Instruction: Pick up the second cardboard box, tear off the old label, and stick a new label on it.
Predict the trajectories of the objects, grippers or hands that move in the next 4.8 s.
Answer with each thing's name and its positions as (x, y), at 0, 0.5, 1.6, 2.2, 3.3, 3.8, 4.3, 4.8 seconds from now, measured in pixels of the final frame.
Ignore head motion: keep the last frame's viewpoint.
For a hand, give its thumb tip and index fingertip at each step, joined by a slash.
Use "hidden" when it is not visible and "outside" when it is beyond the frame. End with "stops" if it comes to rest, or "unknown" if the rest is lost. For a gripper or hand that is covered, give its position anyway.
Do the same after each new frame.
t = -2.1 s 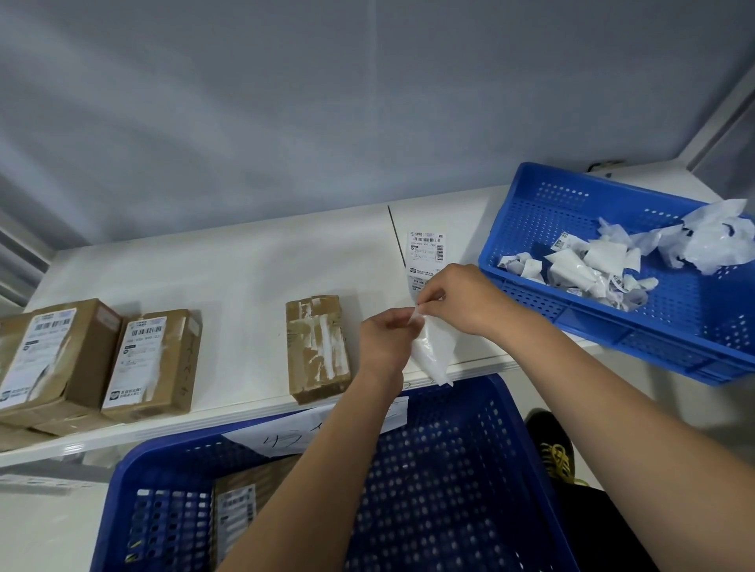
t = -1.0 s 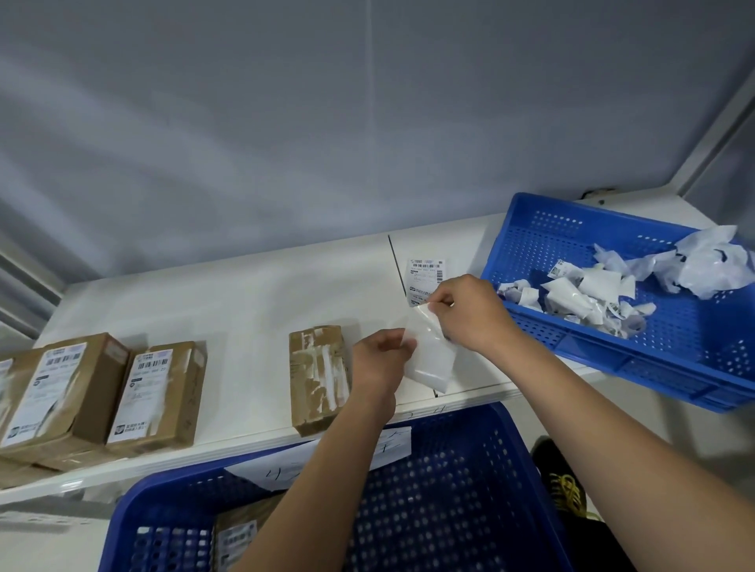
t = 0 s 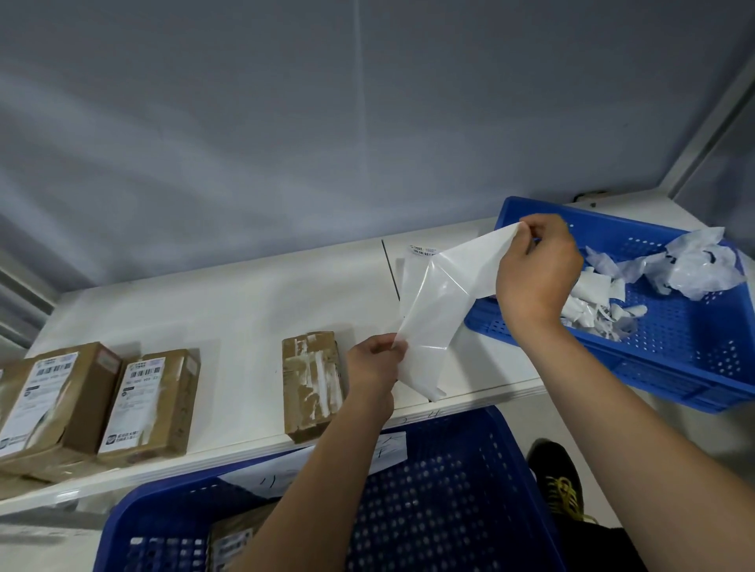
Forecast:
white shipping label: (478, 262) (497, 249) (467, 238) (450, 259) (307, 373) (246, 412) (277, 423) (288, 416)
translucent label backing paper: (429, 326) (430, 324) (418, 286) (417, 314) (401, 329) stops
left hand: (404, 346)/(405, 340) (402, 353)/(403, 349) (395, 326)/(405, 318) (418, 358)/(421, 315) (294, 352)/(310, 364) (242, 445)/(244, 451) (242, 469)/(235, 462) (264, 457)/(262, 448)
right hand: (531, 227)/(524, 224) (559, 219)/(551, 213) (514, 227)/(507, 226) (485, 244)/(476, 243) (318, 363)/(317, 355) (264, 483)/(267, 462) (324, 413)/(317, 418) (324, 408)/(306, 405)

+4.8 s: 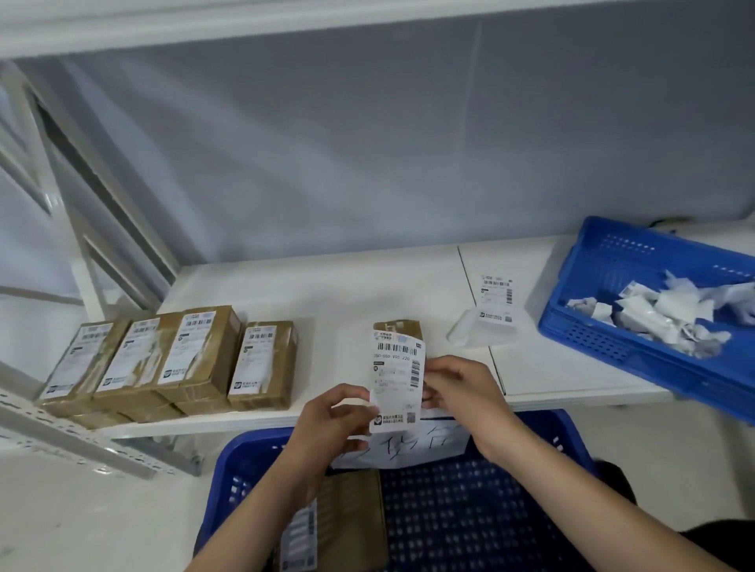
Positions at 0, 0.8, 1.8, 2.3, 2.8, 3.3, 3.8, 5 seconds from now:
white shipping label: (396, 381) (404, 386) (405, 388) (410, 387) (405, 352) (397, 345) (401, 354) (401, 354)
left hand: (378, 411)/(374, 405) (387, 419)/(383, 416) (386, 423)/(381, 419) (390, 413)/(388, 416) (385, 373)/(382, 374) (379, 367)/(376, 366) (382, 373)/(380, 374) (382, 371)/(381, 374)
right hand: (426, 379)/(412, 374) (428, 371)/(420, 363) (428, 374)/(424, 372) (430, 367)/(427, 370) (424, 334)/(420, 334) (416, 329)/(412, 331) (419, 335)/(415, 337) (421, 337)/(416, 339)

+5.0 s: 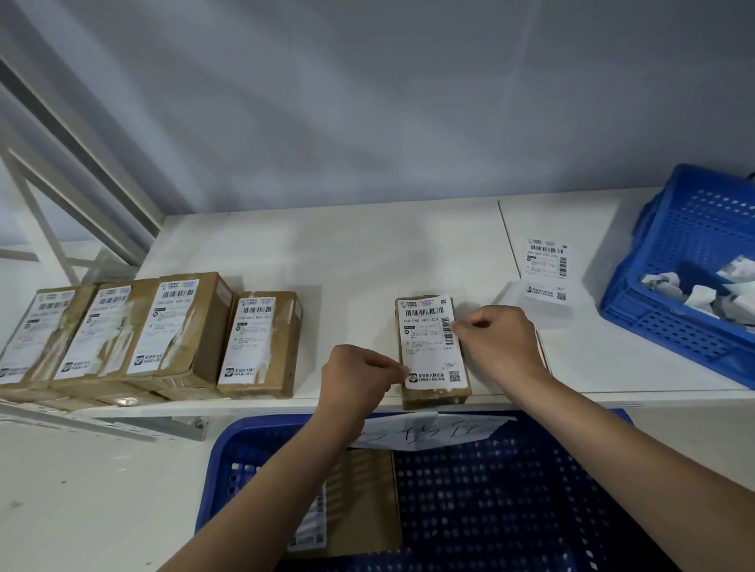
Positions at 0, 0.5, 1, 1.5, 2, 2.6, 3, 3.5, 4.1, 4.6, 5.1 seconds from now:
white shipping label: (432, 342) (432, 343) (433, 343) (432, 343) (432, 343) (432, 344) (433, 343) (431, 347) (437, 436) (466, 441) (455, 468)
small cardboard box with label residue: (432, 351) (432, 351) (432, 351) (432, 351) (432, 351) (432, 351) (433, 350) (432, 355) (437, 438) (464, 442) (455, 467)
left hand: (408, 364)/(406, 367) (408, 364)/(406, 368) (411, 362)/(408, 366) (410, 364)/(407, 366) (410, 366)/(407, 368) (408, 366)/(402, 371) (410, 362)/(406, 344) (427, 390)/(395, 354) (441, 483)/(385, 437) (456, 487)/(411, 428) (448, 442)/(397, 370)
right hand: (457, 321)/(451, 324) (457, 322)/(451, 324) (457, 321)/(452, 323) (457, 321)/(453, 323) (455, 322)/(453, 325) (450, 321)/(459, 321) (445, 331)/(447, 337) (429, 387)/(452, 329) (454, 495)/(464, 402) (466, 409)/(464, 386) (468, 392)/(456, 412)

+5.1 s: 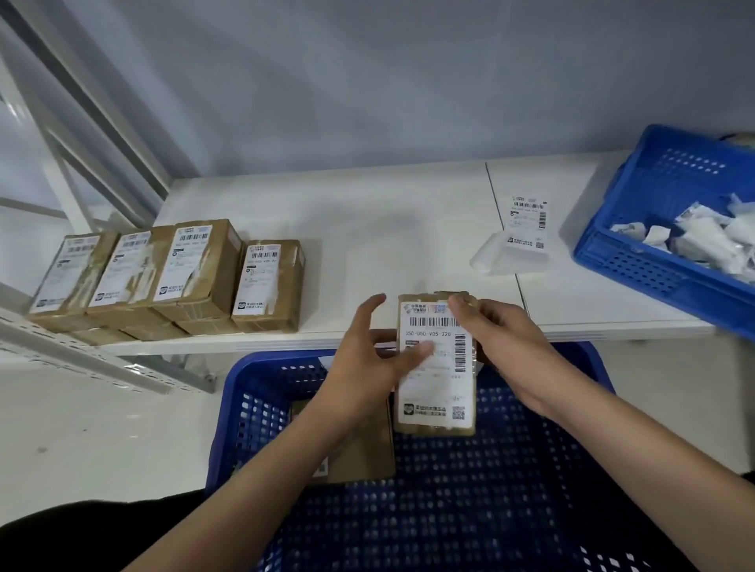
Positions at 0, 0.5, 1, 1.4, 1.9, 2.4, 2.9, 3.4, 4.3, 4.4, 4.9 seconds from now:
white shipping label: (436, 363) (410, 350) (431, 320) (453, 336) (445, 337) (441, 385) (443, 416) (427, 445) (412, 432) (411, 429) (412, 424)
small cardboard box with label residue: (436, 364) (409, 352) (430, 323) (453, 337) (445, 339) (442, 387) (443, 419) (426, 447) (412, 434) (411, 430) (411, 426)
left hand: (431, 342)/(389, 292) (382, 296)/(387, 321) (418, 328)/(413, 316) (441, 380)/(437, 345) (437, 377)/(416, 321) (424, 399)/(418, 361) (431, 435)/(420, 408) (420, 460)/(411, 445) (385, 477)/(377, 426) (384, 472)/(375, 423) (378, 470)/(375, 418)
right hand: (446, 294)/(439, 323) (415, 322)/(412, 314) (439, 304)/(427, 314) (466, 272)/(447, 294) (461, 297)/(466, 311) (449, 357)/(455, 358) (445, 390)/(449, 391) (429, 426)/(436, 431) (426, 464)/(419, 415) (424, 461)/(418, 413) (423, 456)/(414, 405)

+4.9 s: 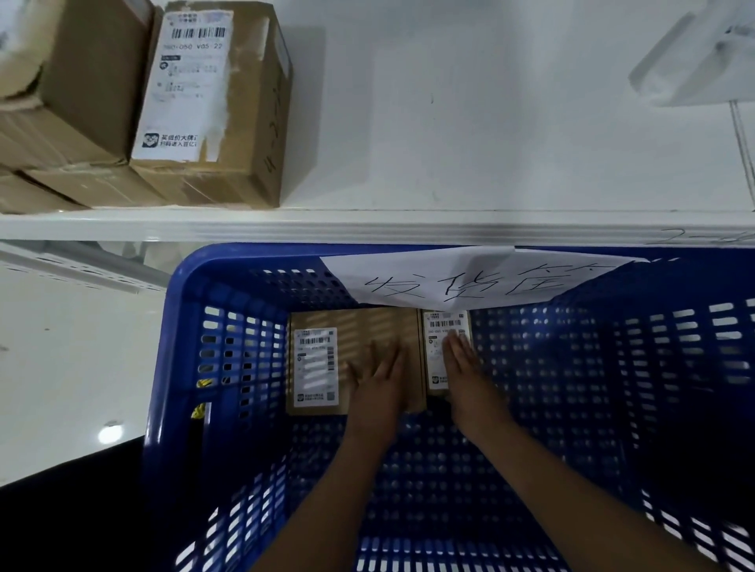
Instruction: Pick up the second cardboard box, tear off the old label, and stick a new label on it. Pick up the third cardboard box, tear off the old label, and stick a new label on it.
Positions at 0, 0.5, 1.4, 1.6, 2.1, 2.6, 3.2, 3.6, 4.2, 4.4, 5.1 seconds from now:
small cardboard box with worn label: (212, 103) (212, 103) (212, 103) (208, 95) (242, 112) (305, 65) outside (607, 137) (603, 140) (600, 156) (582, 162)
left hand: (401, 402)/(399, 340) (401, 381)/(392, 338) outside outside (28, 27)/outside outside unknown
right hand: (461, 390)/(455, 328) (439, 370)/(448, 321) (143, 189)/(184, 103) (83, 157)/(122, 70) (137, 176)/(151, 68) (194, 109)/outside unknown

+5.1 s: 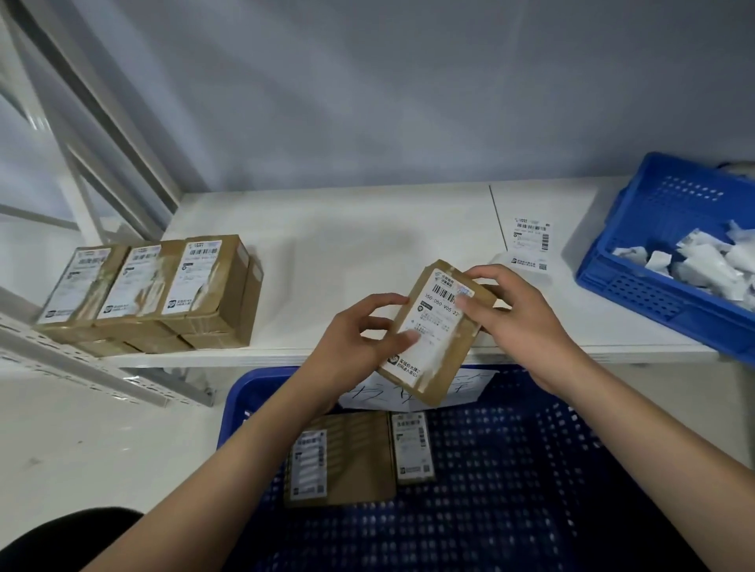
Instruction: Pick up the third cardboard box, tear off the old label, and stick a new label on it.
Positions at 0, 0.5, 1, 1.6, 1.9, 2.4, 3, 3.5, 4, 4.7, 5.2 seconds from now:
small cardboard box with worn label: (434, 333) (433, 349) (433, 352) (433, 353) (432, 354) (436, 349) (437, 355) (433, 356) (426, 357) (419, 360) (408, 349)
left hand: (417, 328)/(413, 298) (426, 333)/(419, 303) (428, 333)/(418, 303) (428, 334)/(418, 305) (428, 335)/(418, 307) (429, 331)/(419, 301) (431, 338)/(423, 306) (432, 342)/(422, 309) (425, 346)/(420, 311) (425, 350)/(422, 317) (413, 334)/(409, 304)
right hand: (455, 294)/(458, 277) (446, 301)/(446, 274) (448, 305)/(445, 283) (449, 304)/(447, 282) (448, 305)/(446, 282) (450, 302)/(449, 275) (450, 306)/(447, 283) (453, 307)/(450, 292) (452, 304)/(455, 298) (459, 314)/(457, 317) (447, 312)/(454, 300)

